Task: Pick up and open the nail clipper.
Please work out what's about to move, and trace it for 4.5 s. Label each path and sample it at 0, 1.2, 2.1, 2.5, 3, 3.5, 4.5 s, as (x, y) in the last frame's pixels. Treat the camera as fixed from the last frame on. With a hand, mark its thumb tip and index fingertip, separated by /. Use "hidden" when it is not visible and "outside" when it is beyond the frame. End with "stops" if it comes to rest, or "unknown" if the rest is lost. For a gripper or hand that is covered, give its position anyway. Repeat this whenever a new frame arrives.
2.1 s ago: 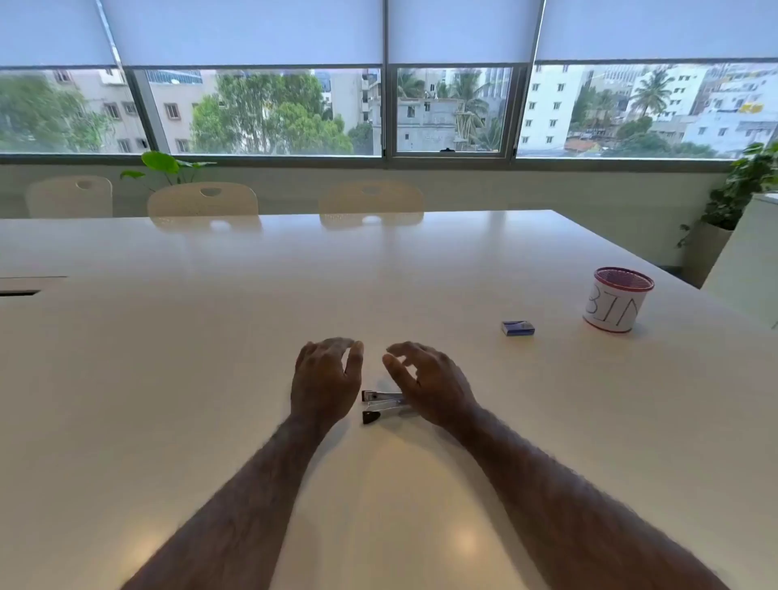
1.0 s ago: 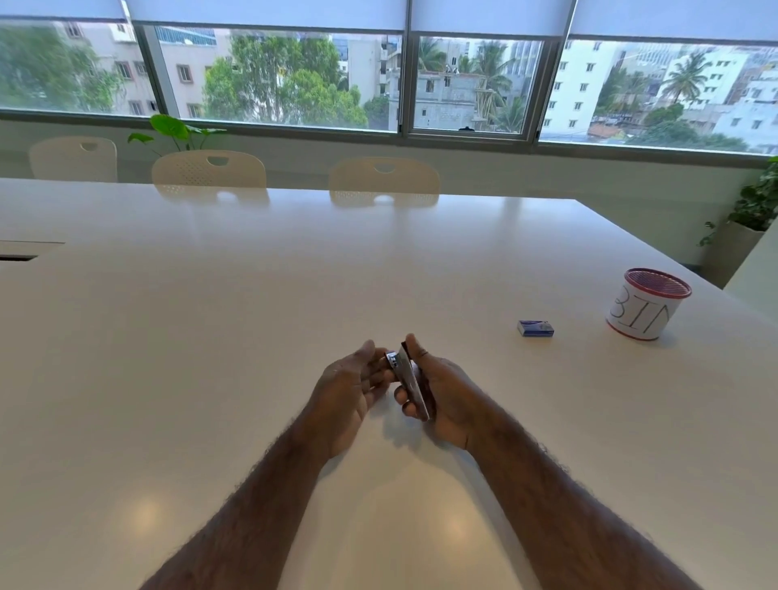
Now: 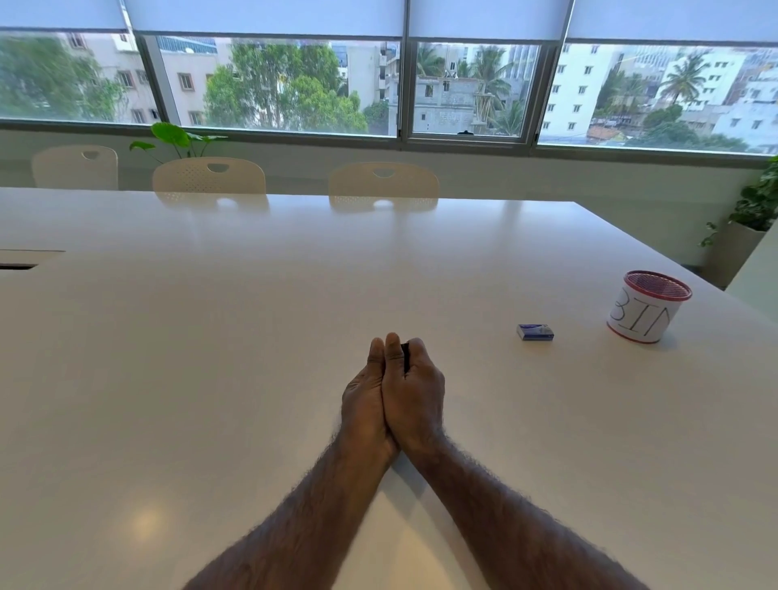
metal stapler with black tips: (405, 354) (377, 405) (391, 425) (389, 425) (389, 422) (392, 433) (386, 425)
left hand: (384, 346)/(406, 351) (347, 344)/(390, 346) (376, 345)/(420, 362) (377, 344)/(418, 363) (378, 344)/(408, 361) (394, 345)/(417, 361) (419, 341)/(405, 369)
right hand: (393, 335)/(391, 365) (358, 479)/(372, 413) (384, 374)/(379, 354) (389, 374)/(387, 371) (414, 365)/(406, 365) (399, 374)/(390, 349) (399, 414)/(402, 389)

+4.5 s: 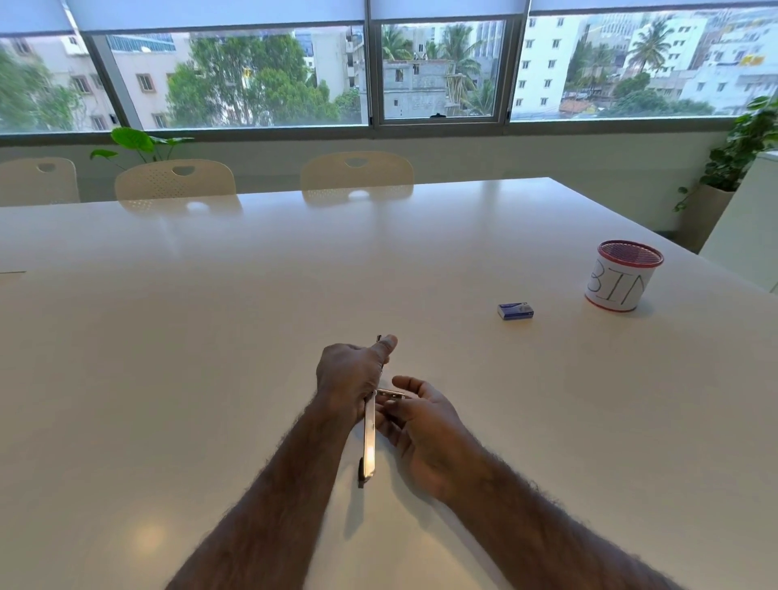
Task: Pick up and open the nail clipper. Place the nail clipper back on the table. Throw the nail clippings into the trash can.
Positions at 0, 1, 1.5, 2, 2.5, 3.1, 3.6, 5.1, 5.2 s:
metal stapler with black tips: (370, 420) (371, 403) (380, 361) (382, 352) (378, 357) (383, 354) stops
left hand: (397, 332)/(386, 361) (390, 335)/(368, 361) (357, 325)/(356, 325) (350, 360)/(345, 349) (344, 365)/(345, 356) (374, 383)/(380, 379) (374, 379)/(380, 372) (622, 235)/(611, 240) (633, 232)/(622, 234)
right hand: (381, 407)/(384, 381) (376, 397)/(325, 425) (385, 368)/(372, 394) (410, 351)/(416, 346) (403, 353)/(406, 343) (400, 422)/(396, 417) (395, 422)/(393, 420) (663, 231)/(663, 232) (658, 234)/(657, 236)

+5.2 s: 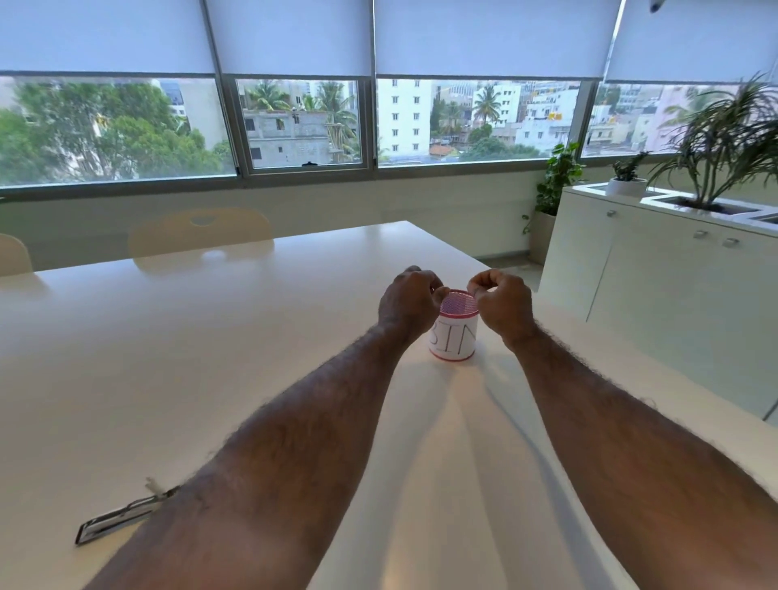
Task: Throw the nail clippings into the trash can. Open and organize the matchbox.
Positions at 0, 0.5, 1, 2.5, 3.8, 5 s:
small blue staple box: (357, 382) (357, 382) (357, 382) (307, 487) stops
left hand: (446, 287)/(440, 288) (442, 288)/(439, 286) (378, 332)/(382, 323) (295, 514)/(307, 466) (294, 514)/(298, 458) (292, 515)/(299, 462)
right hand: (471, 284)/(471, 285) (467, 289)/(467, 287) (447, 307)/(446, 306) (334, 500)/(334, 465) (326, 485)/(342, 480) (355, 446)/(352, 445)

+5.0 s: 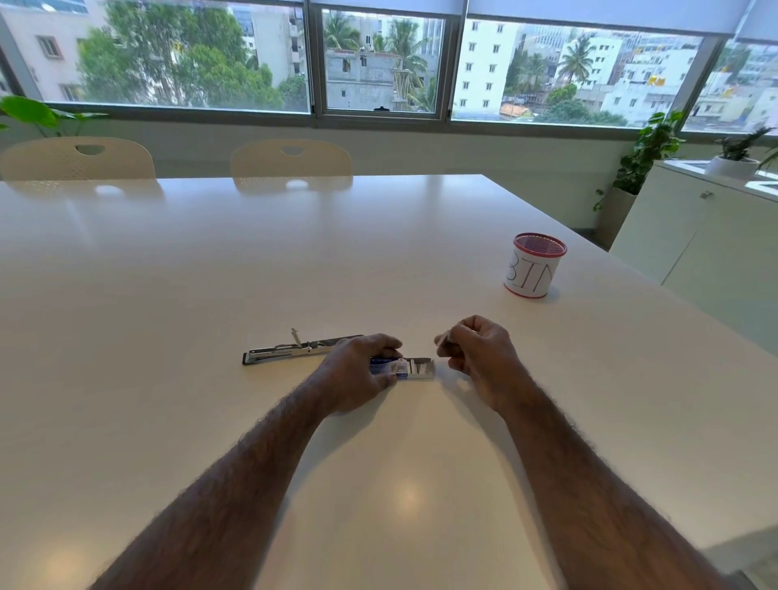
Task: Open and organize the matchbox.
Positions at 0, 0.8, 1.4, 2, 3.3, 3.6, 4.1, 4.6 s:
small blue staple box: (401, 367) (400, 368) (402, 369) (399, 368) (395, 362) (409, 358) (407, 357) (429, 312)
left hand: (394, 378)/(400, 343) (394, 376)/(401, 345) (396, 374)/(401, 343) (395, 376)/(402, 347) (409, 368)/(409, 339) (410, 374)/(412, 329) (395, 372)/(404, 332) (271, 328)/(282, 309)
right hand: (450, 337)/(448, 335) (435, 363)/(434, 359) (427, 366)/(425, 358) (430, 353)/(440, 363) (405, 357)/(410, 360) (399, 364)/(422, 349) (391, 366)/(418, 350) (419, 316)/(436, 319)

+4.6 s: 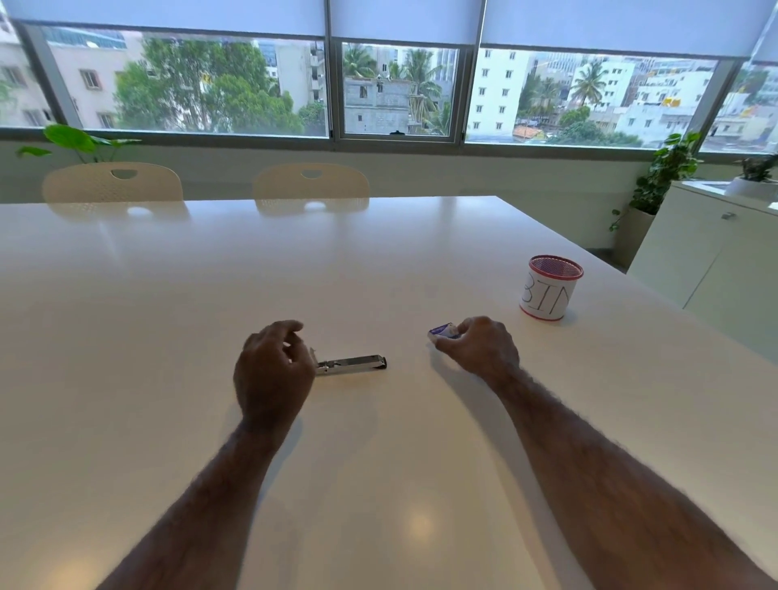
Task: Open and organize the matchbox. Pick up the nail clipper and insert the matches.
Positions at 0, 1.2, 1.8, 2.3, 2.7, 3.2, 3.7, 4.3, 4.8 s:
metal stapler with black tips: (343, 366) (318, 365) (321, 355) (322, 363) (313, 370) (308, 390) (306, 392) stops
small blue staple box: (444, 332) (447, 317) stops
silver strip of staples: hidden (424, 340) (420, 346) (412, 346) (406, 346) (408, 338) hidden hidden (392, 349)
left hand: (290, 347)/(301, 327) (286, 378)/(285, 371) (278, 345)/(278, 338) (277, 335)/(287, 333) (277, 331)/(288, 330) (295, 330)/(307, 334) stops
right hand: (434, 336)/(451, 340) (427, 350)/(417, 335) (416, 353)/(418, 344) (406, 360)/(406, 345) (409, 351)/(401, 343) (410, 345)/(404, 334) (419, 349)/(415, 348) (396, 344)/(393, 348) (394, 349)/(384, 346)

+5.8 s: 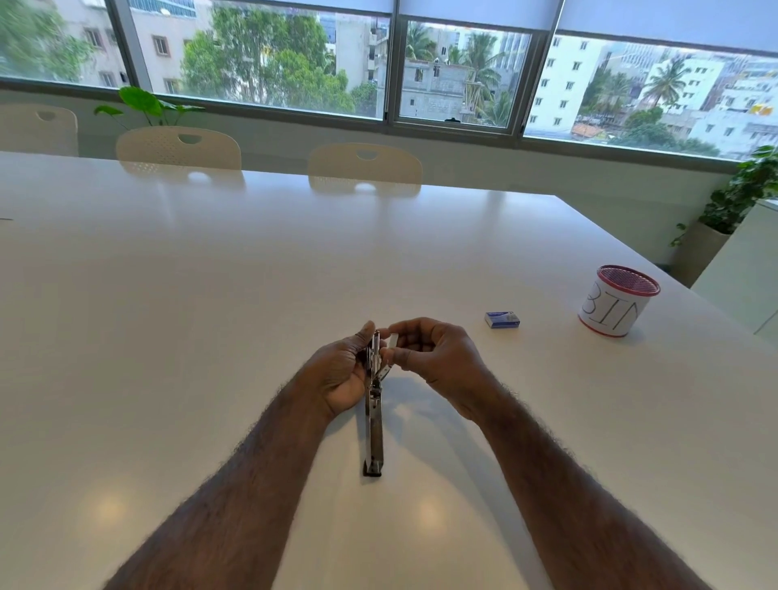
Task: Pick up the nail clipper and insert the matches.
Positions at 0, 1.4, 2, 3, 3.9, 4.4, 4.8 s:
silver strip of staples: (391, 344) (381, 363) (380, 362) hidden hidden hidden hidden
left hand: (373, 325)/(386, 338) (383, 330)/(399, 344) (383, 332)/(398, 346) (389, 337)/(400, 354) (395, 338)/(418, 353) (371, 326)/(391, 338) (373, 327)/(392, 340)
right hand: (385, 354)/(388, 334) (372, 371)/(375, 347) (373, 369)/(375, 342) (375, 381)/(382, 362) (395, 341)/(402, 343) (388, 348)/(384, 352) (382, 368)/(377, 354)

